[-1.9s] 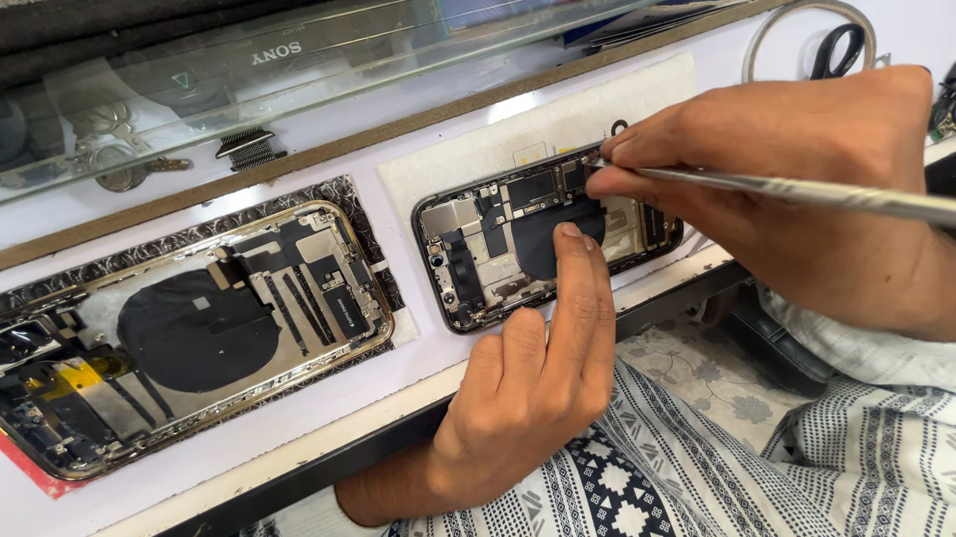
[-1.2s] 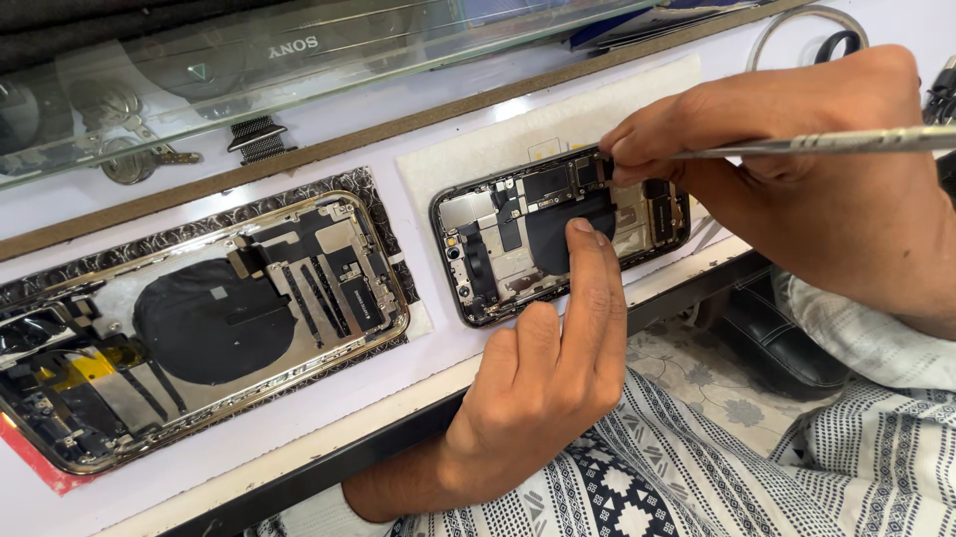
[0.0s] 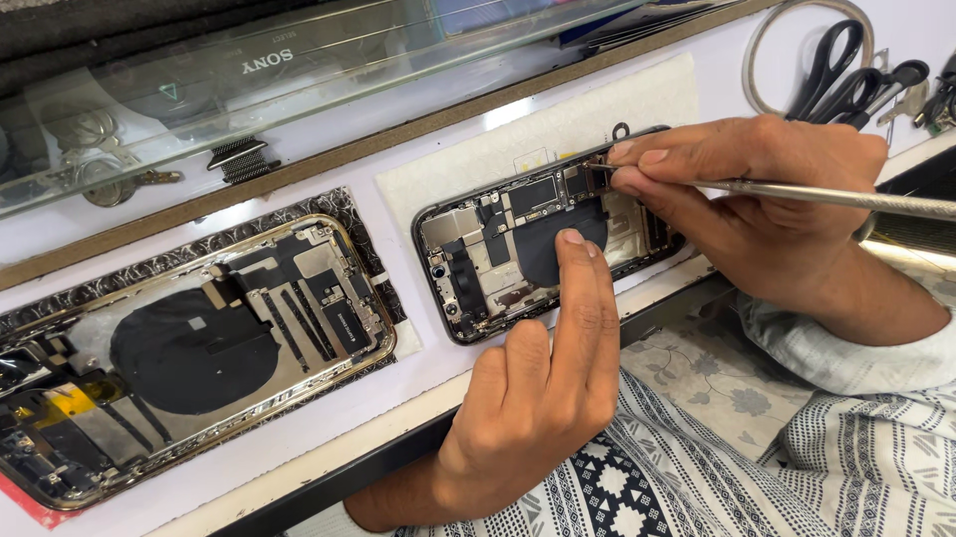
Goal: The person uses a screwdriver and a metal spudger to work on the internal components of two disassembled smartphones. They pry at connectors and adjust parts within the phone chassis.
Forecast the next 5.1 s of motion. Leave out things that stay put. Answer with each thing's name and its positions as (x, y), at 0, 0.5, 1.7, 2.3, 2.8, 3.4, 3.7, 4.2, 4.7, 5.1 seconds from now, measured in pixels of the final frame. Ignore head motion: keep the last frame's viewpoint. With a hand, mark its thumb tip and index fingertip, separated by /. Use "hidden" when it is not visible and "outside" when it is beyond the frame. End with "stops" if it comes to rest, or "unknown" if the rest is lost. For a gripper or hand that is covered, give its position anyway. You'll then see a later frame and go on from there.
metal spudger: (792, 192) (790, 194) (775, 218) (767, 234) (764, 230) (766, 237) (769, 246) (756, 245) (762, 249) (790, 270)
left hand: (555, 291)/(572, 241) (556, 290)/(574, 244) (559, 287)/(572, 241) (564, 285)/(573, 240) (564, 289)/(571, 243) (566, 288)/(574, 245) (564, 287)/(572, 243) (565, 284)/(571, 245) (568, 286)/(571, 248) (574, 301)/(579, 249)
right hand: (623, 175)/(649, 150) (614, 172)/(643, 146) (621, 183)/(672, 168) (623, 186)/(661, 184) (624, 184)/(668, 181) (627, 195)/(652, 194) (635, 210)/(650, 200) (621, 206)/(667, 189) (623, 207)/(670, 194) (621, 202)/(673, 208)

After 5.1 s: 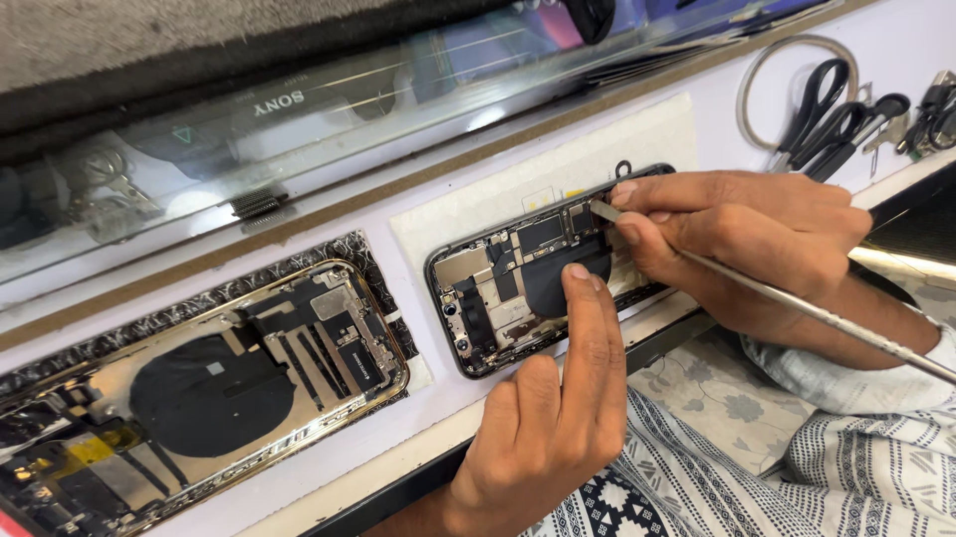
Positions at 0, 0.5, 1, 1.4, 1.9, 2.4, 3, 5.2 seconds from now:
metal spudger: (777, 295) (793, 293) (787, 291) (800, 259) (805, 234) (818, 231) (814, 255) (822, 224)
left hand: (570, 323)/(574, 272) (569, 326)/(580, 271) (566, 324)/(576, 270) (567, 324)/(579, 270) (560, 319)/(577, 270) (559, 324)/(576, 272) (548, 336)/(571, 274) unknown
right hand: (614, 227)/(664, 234) (624, 232)/(671, 233) (619, 226)/(670, 229) (625, 212)/(663, 214) (624, 217)/(657, 205) (630, 229)/(641, 201) (648, 235)/(634, 205) (637, 216)/(653, 191)

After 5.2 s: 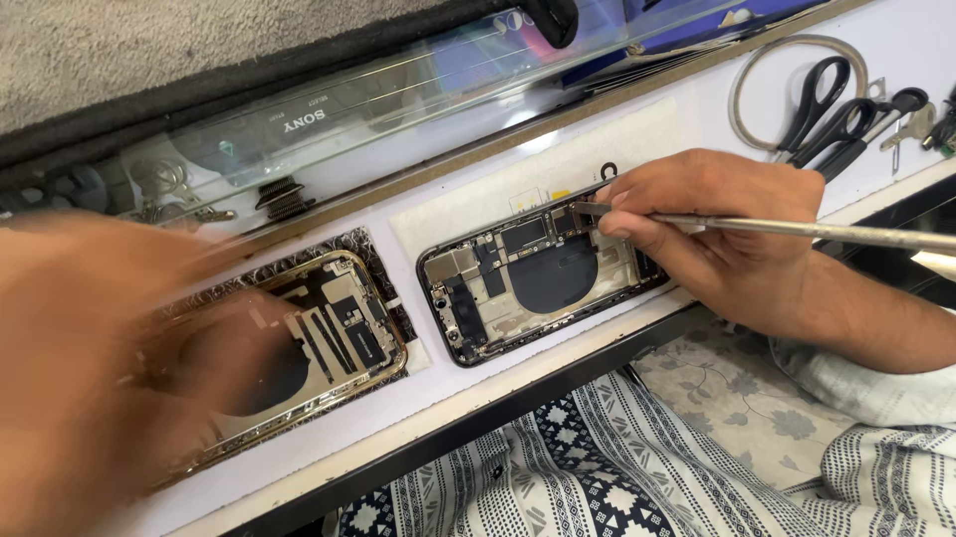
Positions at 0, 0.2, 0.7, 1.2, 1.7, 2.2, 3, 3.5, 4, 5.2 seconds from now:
metal spudger: (777, 227) (775, 231) (772, 244) (760, 249) (761, 245) (763, 249) (768, 242) (758, 252) (756, 252) (735, 268)
right hand: (612, 222)/(623, 199) (611, 225)/(620, 200) (608, 231)/(619, 208) (608, 232)/(620, 215) (614, 235)/(623, 216) (617, 228)/(621, 214) (614, 239)/(618, 213) (604, 240)/(623, 219) (611, 243)/(627, 217) (592, 240)/(631, 223)

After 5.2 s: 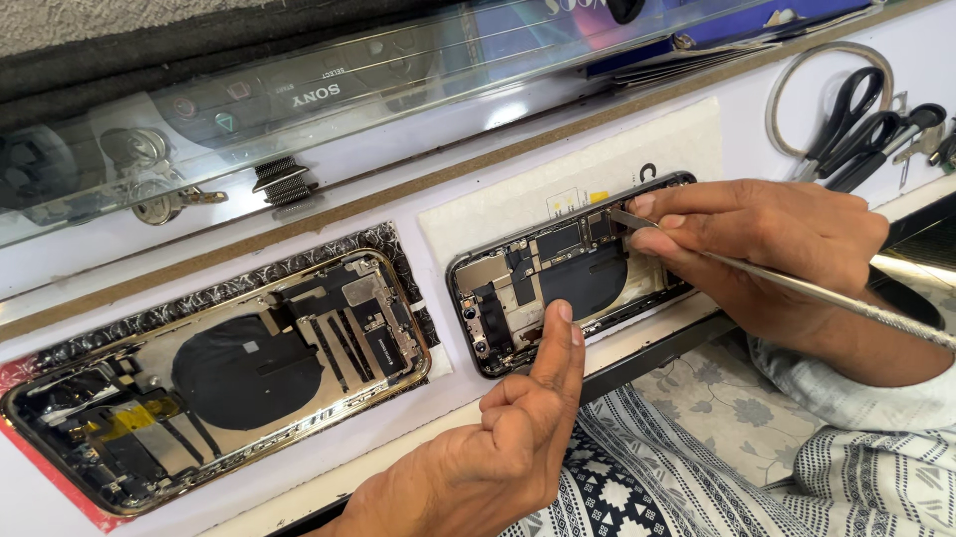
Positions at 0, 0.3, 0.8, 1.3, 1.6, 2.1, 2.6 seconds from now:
metal spudger: (796, 283) (796, 278) (793, 290) (801, 305) (795, 324) (796, 332) (798, 337)
right hand: (629, 241)/(677, 225) (633, 238)/(670, 219) (636, 245)/(674, 229) (644, 256)/(687, 248) (632, 248)/(679, 248) (632, 257)/(680, 253) (633, 250)/(676, 253)

